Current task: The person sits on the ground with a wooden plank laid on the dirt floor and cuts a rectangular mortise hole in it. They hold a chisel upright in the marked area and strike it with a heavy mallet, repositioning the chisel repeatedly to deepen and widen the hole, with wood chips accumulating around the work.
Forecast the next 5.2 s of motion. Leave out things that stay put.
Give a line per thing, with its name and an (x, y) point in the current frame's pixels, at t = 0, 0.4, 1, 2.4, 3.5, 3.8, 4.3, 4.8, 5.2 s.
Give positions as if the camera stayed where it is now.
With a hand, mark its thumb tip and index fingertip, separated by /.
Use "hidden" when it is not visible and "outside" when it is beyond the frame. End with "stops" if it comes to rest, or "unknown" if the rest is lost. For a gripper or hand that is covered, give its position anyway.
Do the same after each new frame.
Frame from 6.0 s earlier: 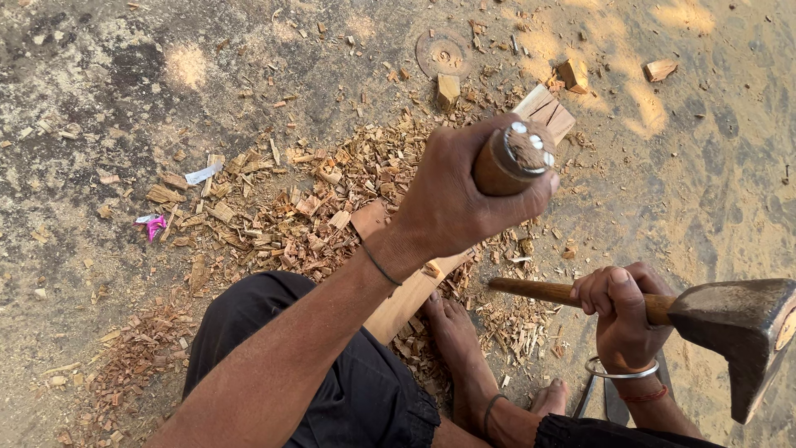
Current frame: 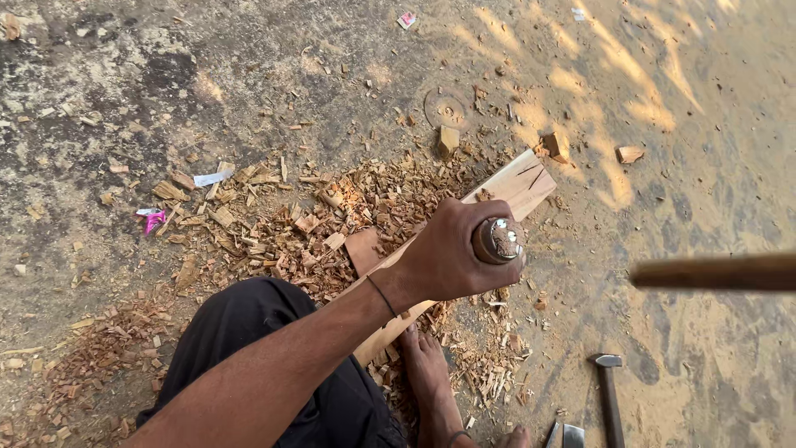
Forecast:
wooden-handled chisel with metal ring: (494, 241) (493, 242) (484, 249) (491, 219) (507, 228) (521, 238) (517, 237) (524, 234) (505, 218)
heavy adze-shaped iron mallet with wooden handle: (734, 273) (590, 252) (564, 254) (620, 344) (626, 344) (631, 314) (622, 258) (688, 363) outside
left hand: (524, 263)/(504, 244) (521, 263)/(509, 240) (515, 274)/(522, 240) (539, 243)/(524, 235) (554, 255)/(536, 239) (564, 268)/(538, 244) (568, 265)/(547, 236) (558, 262)/(539, 241) (541, 250)/(522, 216)
right hand: (411, 342)/(410, 320) (558, 298)/(564, 303) (485, 317)/(493, 322) (575, 313)/(573, 327) (580, 313)/(577, 327) (593, 288)/(596, 318) (584, 285)/(606, 310) (589, 286)/(609, 306) (588, 265)/(609, 281)

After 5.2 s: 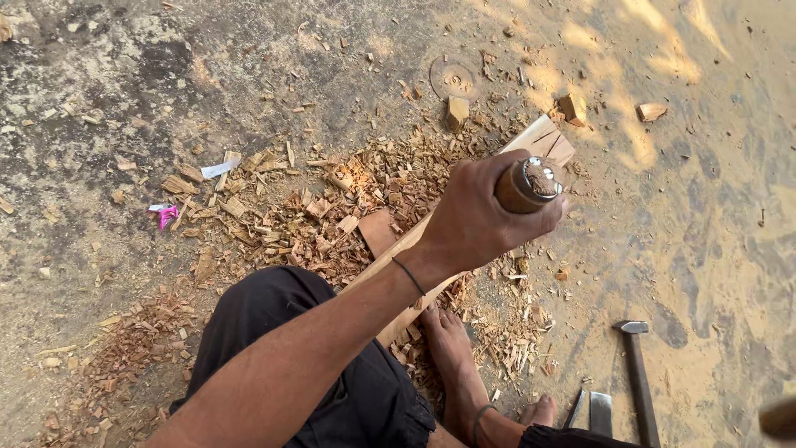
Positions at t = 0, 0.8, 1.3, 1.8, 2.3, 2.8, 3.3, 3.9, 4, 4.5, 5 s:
wooden-handled chisel with metal ring: (524, 187) (516, 205) (518, 183) (478, 155) (462, 136) (473, 145) (501, 150) (492, 147) (494, 152) (495, 173) (499, 172)
heavy adze-shaped iron mallet with wooden handle: (780, 421) (771, 231) (677, 227) (650, 302) (650, 304) (654, 302) (655, 301) (701, 266) (598, 118) (691, 206) (664, 259)
left hand: (565, 217)/(542, 183) (549, 222)/(519, 215) (550, 212)/(533, 197) (524, 168)/(511, 162) (520, 149)/(501, 160) (526, 157)/(502, 173) (549, 174)/(527, 176) (536, 172)/(514, 172) (534, 181)/(516, 172) (532, 197)/(520, 180) (534, 194)/(514, 190)
right hand: (617, 230)/(640, 245) (611, 261)/(630, 264) (613, 245)/(615, 255) (587, 276)/(595, 299) (588, 276)/(594, 299) (592, 275)/(599, 296) (589, 278)/(595, 299) (551, 209)/(581, 223) (560, 203)/(594, 210) (535, 239)/(562, 241) (587, 262)/(597, 269)

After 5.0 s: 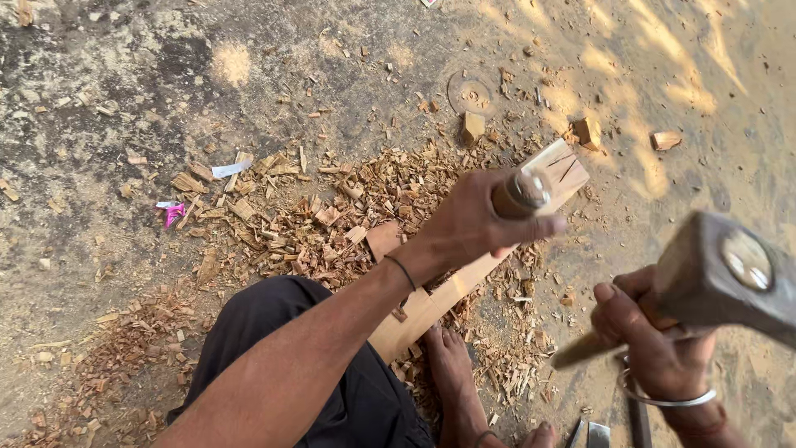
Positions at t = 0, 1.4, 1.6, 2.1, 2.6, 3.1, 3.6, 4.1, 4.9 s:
wooden-handled chisel with metal ring: (516, 195) (501, 202) (546, 203) (564, 210) (569, 196) (532, 224) (551, 142) (552, 189) (556, 180)
heavy adze-shaped iron mallet with wooden handle: (678, 296) (624, 347) (642, 333) (621, 221) (733, 262) (656, 285) (628, 339) (652, 348) (653, 360)
left hand: (552, 221)/(530, 215) (550, 232)/(523, 227) (583, 234)/(571, 216) (590, 230)/(581, 212) (591, 222)/(578, 208) (561, 239)/(554, 219) (584, 159)/(566, 155) (564, 210)/(545, 202) (586, 202)/(580, 175)
right hand: (598, 292)/(608, 300) (563, 329)/(566, 341) (579, 308)/(575, 318) (418, 348)/(412, 330) (420, 360)/(416, 343) (588, 286)/(595, 296) (578, 311)/(577, 332) (601, 312)/(597, 336) (597, 330)/(593, 352)

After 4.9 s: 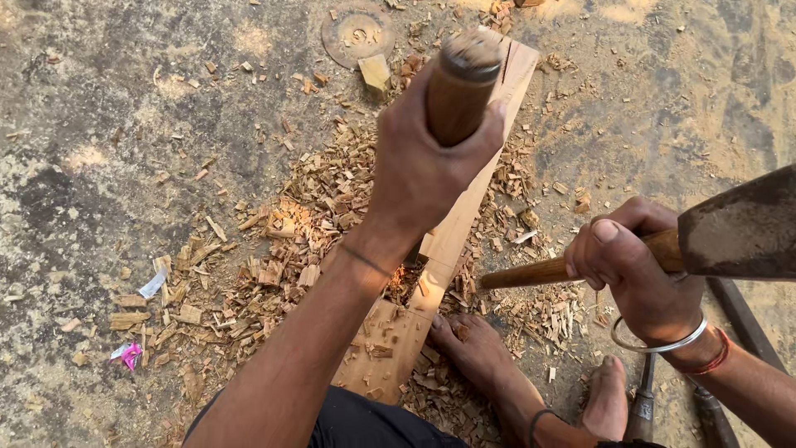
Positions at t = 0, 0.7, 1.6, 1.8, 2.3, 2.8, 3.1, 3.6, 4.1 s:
wooden-handled chisel with metal ring: (456, 102) (486, 111) (496, 92) (483, 108) (484, 112) (479, 139) (469, 101) (461, 94) (423, 69)
heavy adze-shaped iron mallet with wooden handle: (690, 246) (713, 194) (716, 122) (595, 78) (688, 145) (690, 153) (674, 233) (700, 213) (692, 220)
left hand: (505, 111)/(484, 77) (524, 131)/(504, 94) (519, 111)/(492, 94) (511, 125)/(486, 113) (508, 127)/(482, 115) (522, 160)/(487, 144) (509, 101)/(471, 108) (490, 86)/(460, 95) (467, 91)/(453, 82)
right hand: (607, 238)/(613, 265) (456, 336)/(454, 329) (451, 337)/(442, 330) (449, 338)/(436, 328) (441, 333)/(440, 327) (596, 184)/(606, 205) (581, 214)/(588, 233) (609, 192)/(619, 220) (612, 200)/(618, 235)

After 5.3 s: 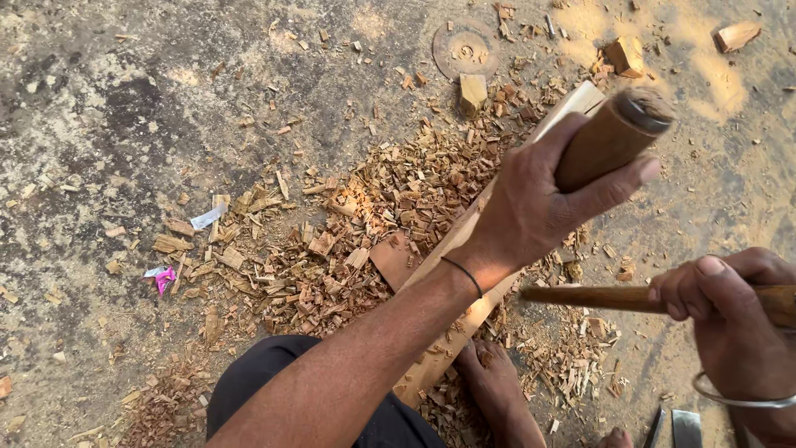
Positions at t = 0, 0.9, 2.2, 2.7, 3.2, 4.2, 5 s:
wooden-handled chisel with metal ring: (602, 147) (618, 152) (600, 173) (594, 187) (601, 130) (636, 200) (626, 212)
heavy adze-shaped iron mallet with wooden handle: (734, 304) (756, 270) (744, 241) (783, 262) (777, 358) (734, 304) (737, 207)
left hand: (653, 181)/(611, 154) (635, 195)/(674, 191) (622, 207)/(584, 182) (626, 220)/(582, 199) (650, 167)/(607, 179) (678, 251)/(634, 211) (668, 254)/(614, 217)
right hand: (693, 257)/(679, 288) (469, 348)/(462, 350) (473, 358)/(466, 357) (668, 250)/(663, 269) (701, 311)/(691, 333) (455, 345)/(454, 349) (456, 357)/(449, 345)

